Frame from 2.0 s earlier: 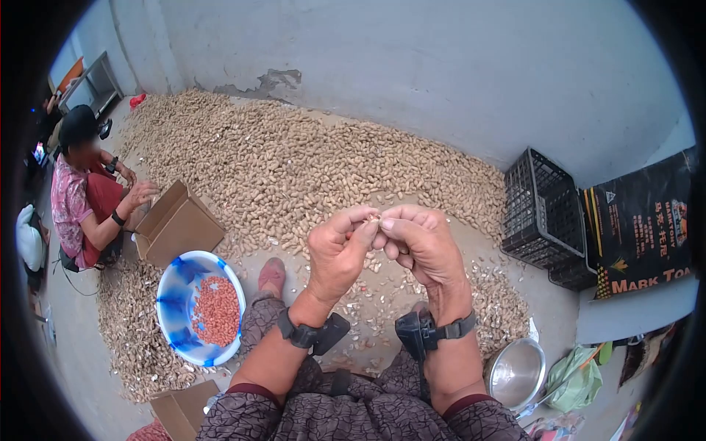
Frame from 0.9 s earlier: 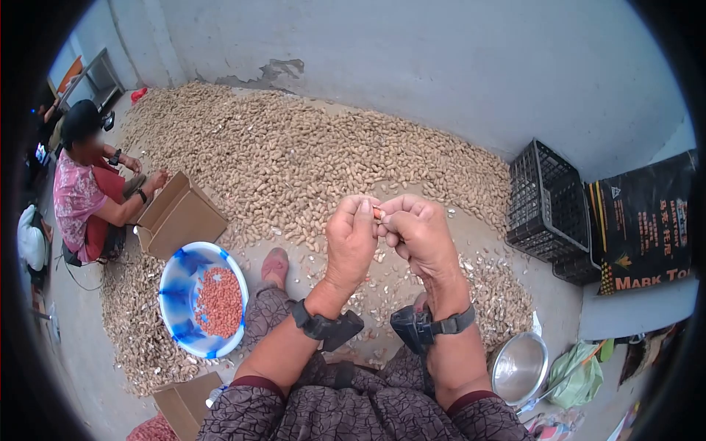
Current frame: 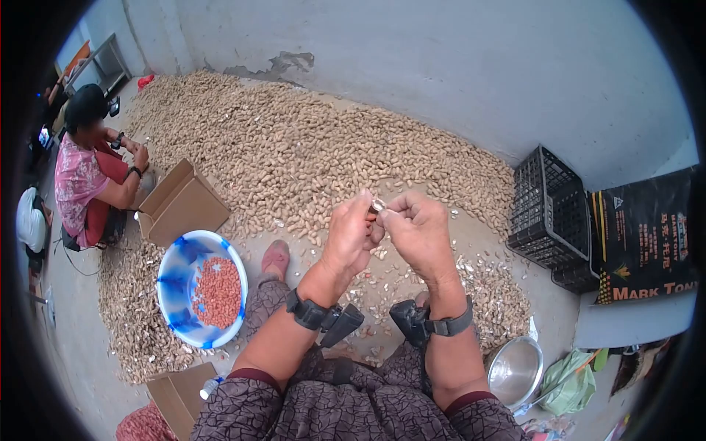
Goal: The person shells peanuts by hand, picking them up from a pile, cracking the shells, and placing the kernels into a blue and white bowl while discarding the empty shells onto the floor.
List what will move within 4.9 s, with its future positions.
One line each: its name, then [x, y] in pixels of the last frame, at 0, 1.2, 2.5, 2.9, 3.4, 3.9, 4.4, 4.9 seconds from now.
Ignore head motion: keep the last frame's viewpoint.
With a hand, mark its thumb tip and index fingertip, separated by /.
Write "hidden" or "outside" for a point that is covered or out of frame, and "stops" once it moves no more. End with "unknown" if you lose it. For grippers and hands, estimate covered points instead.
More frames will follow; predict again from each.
peanut pod: hidden hidden [390, 207] [393, 206] [385, 200] [390, 195] [370, 201] [378, 202]
left hand: [364, 191]/[379, 208] [386, 201]/[392, 206] [380, 200]/[414, 210] [389, 200]/[410, 206] [381, 202]/[395, 201] [376, 196]/[392, 195] [362, 197]/[384, 199] [369, 195]/[386, 200]
right hand: [389, 212]/[390, 216] [401, 203]/[400, 202] [393, 209]/[381, 207] [389, 211]/[383, 206] [391, 200]/[388, 209] [392, 196]/[386, 206] [376, 202]/[375, 211] [388, 201]/[383, 212]

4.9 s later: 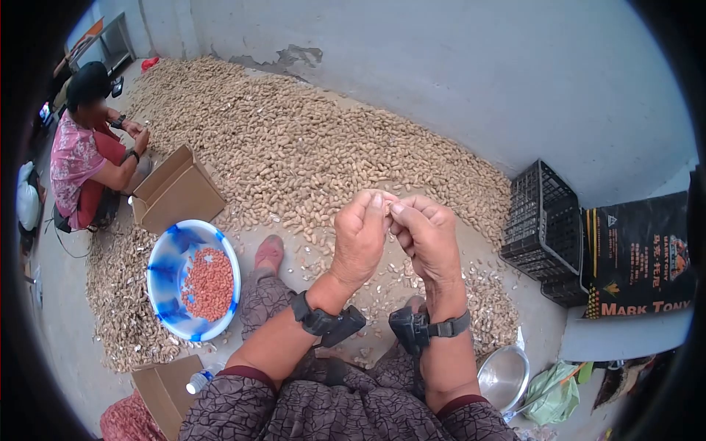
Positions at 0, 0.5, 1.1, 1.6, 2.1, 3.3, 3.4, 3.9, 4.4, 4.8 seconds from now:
peanut pod: [387, 205] [404, 215] [394, 215] [391, 215] [390, 206] [393, 211] [395, 210] hidden hidden hidden
left hand: [379, 197]/[394, 204] [399, 209]/[404, 213] [381, 204]/[391, 210] [373, 195]/[393, 203] [378, 193]/[396, 192] [377, 194]/[396, 211] [379, 195]/[397, 211] [401, 202]/[411, 219] [405, 204]/[408, 212] [375, 192]/[395, 197]
right hand: [398, 205]/[392, 215] [410, 215]/[401, 220] [399, 220]/[389, 223] [411, 217]/[402, 217] [395, 212]/[390, 211] [399, 216]/[396, 214] [402, 217]/[400, 213] [449, 189]/[433, 217] [430, 196]/[414, 205] [431, 206]/[428, 205]

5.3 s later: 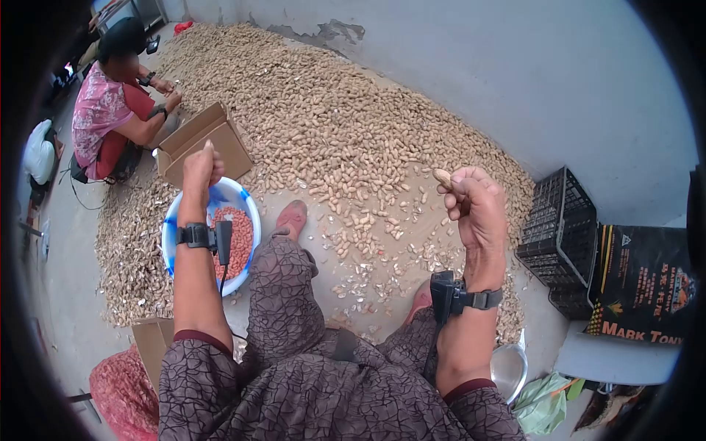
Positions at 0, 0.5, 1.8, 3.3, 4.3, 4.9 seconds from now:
peanut pod: [442, 176] [428, 176] [427, 197] [413, 172] [422, 187] [409, 221]
left hand: [213, 144]/[218, 153] [397, 163]/[406, 145] [434, 214]/[451, 191] [406, 166]/[418, 174] [411, 170]/[416, 191] [401, 218]/[408, 224]
right hand: [459, 178]/[454, 178] [445, 182]/[443, 180] [431, 187]/[425, 175] [419, 177]/[419, 181] [433, 181]/[425, 179] [414, 217]/[412, 214]

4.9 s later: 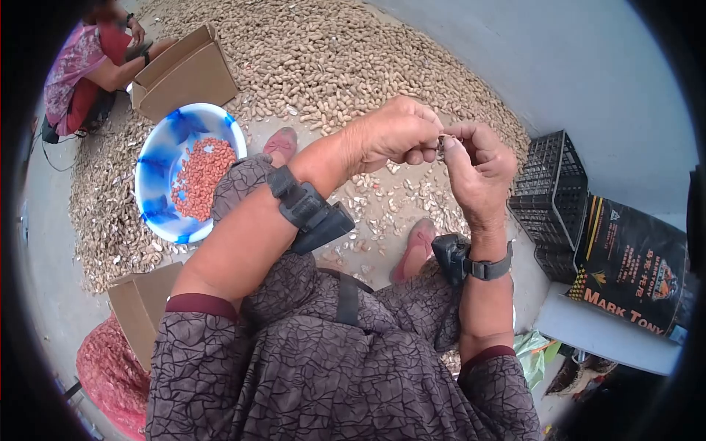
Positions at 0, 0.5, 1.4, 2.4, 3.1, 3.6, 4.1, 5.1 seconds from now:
handful of red peanut kernels: hidden hidden [347, 100] [363, 128] [397, 144] hidden hidden hidden
bunch of empty peanut shells: hidden hidden [384, 211] [384, 211] [384, 211] [388, 212] [378, 202] [456, 223]
left hand: [434, 139]/[441, 147] [412, 110]/[420, 122] [371, 77]/[384, 78] [376, 101]/[387, 115] [413, 123]/[419, 136] [408, 120]/[414, 135] [410, 118]/[413, 133] [399, 116]/[403, 134]
right hand: [451, 139]/[448, 135] [441, 211]/[446, 224] [392, 191]/[391, 192] [411, 149]/[408, 150] [394, 182]/[396, 183] [391, 211]/[393, 208] [368, 210]/[368, 207] [436, 226]/[445, 221]

